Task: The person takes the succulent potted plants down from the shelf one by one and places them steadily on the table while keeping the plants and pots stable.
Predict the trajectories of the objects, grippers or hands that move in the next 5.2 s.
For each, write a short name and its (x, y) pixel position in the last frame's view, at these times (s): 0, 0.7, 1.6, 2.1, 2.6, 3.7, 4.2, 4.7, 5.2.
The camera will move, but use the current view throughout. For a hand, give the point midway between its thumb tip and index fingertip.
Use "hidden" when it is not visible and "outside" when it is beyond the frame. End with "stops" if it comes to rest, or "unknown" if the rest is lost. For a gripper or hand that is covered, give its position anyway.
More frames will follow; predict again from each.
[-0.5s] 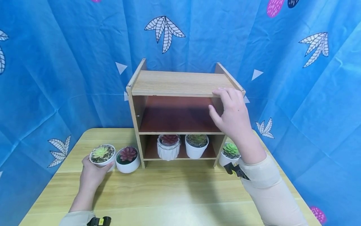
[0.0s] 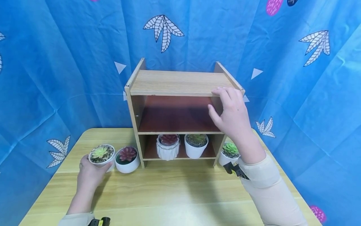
left hand: (94, 160) (96, 153) (107, 138) (115, 131) (127, 124) (142, 110) (150, 102) (154, 97) (158, 94)

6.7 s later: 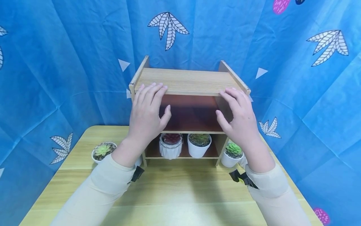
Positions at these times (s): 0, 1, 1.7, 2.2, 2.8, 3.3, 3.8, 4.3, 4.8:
right hand: (217, 101) (220, 115) (216, 126) (215, 132) (213, 140) (210, 145) (209, 143) (205, 142) (200, 139)

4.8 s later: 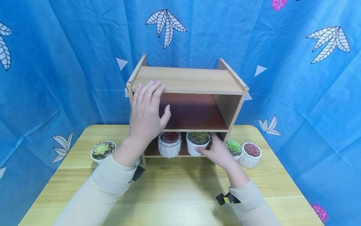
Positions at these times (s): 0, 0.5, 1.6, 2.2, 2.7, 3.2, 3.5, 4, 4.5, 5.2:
olive-green succulent in smooth white pot: (198, 143) (198, 143) (202, 147) (205, 150) (211, 153) (218, 155) (224, 157) (236, 157) (249, 157) (262, 156)
right hand: (199, 138) (197, 137) (201, 145) (205, 148) (210, 151) (218, 153) (223, 155) (237, 155) (250, 155) (265, 154)

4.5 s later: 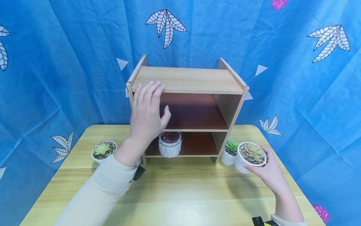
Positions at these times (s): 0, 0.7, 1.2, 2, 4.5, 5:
olive-green succulent in smooth white pot: (250, 157) (263, 156) (272, 156) (278, 156) hidden (273, 162)
right hand: (251, 155) (266, 154) (274, 154) (281, 155) unknown

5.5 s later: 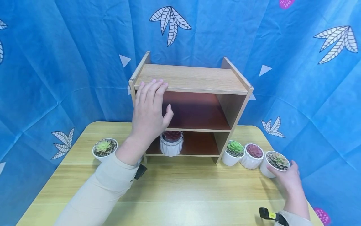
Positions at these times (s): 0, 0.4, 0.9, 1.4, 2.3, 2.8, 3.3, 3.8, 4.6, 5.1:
right hand: (281, 163) (284, 162) (283, 160) (281, 158) (272, 145) (268, 138) (260, 131) (252, 125) (237, 117) (234, 111)

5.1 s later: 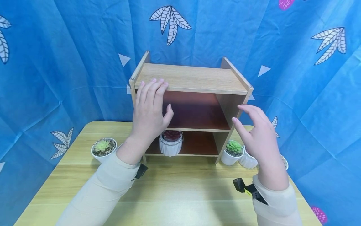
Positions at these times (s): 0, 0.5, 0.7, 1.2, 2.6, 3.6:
right hand: (234, 113) (228, 108) (227, 106) (221, 96) (211, 96) (210, 96)

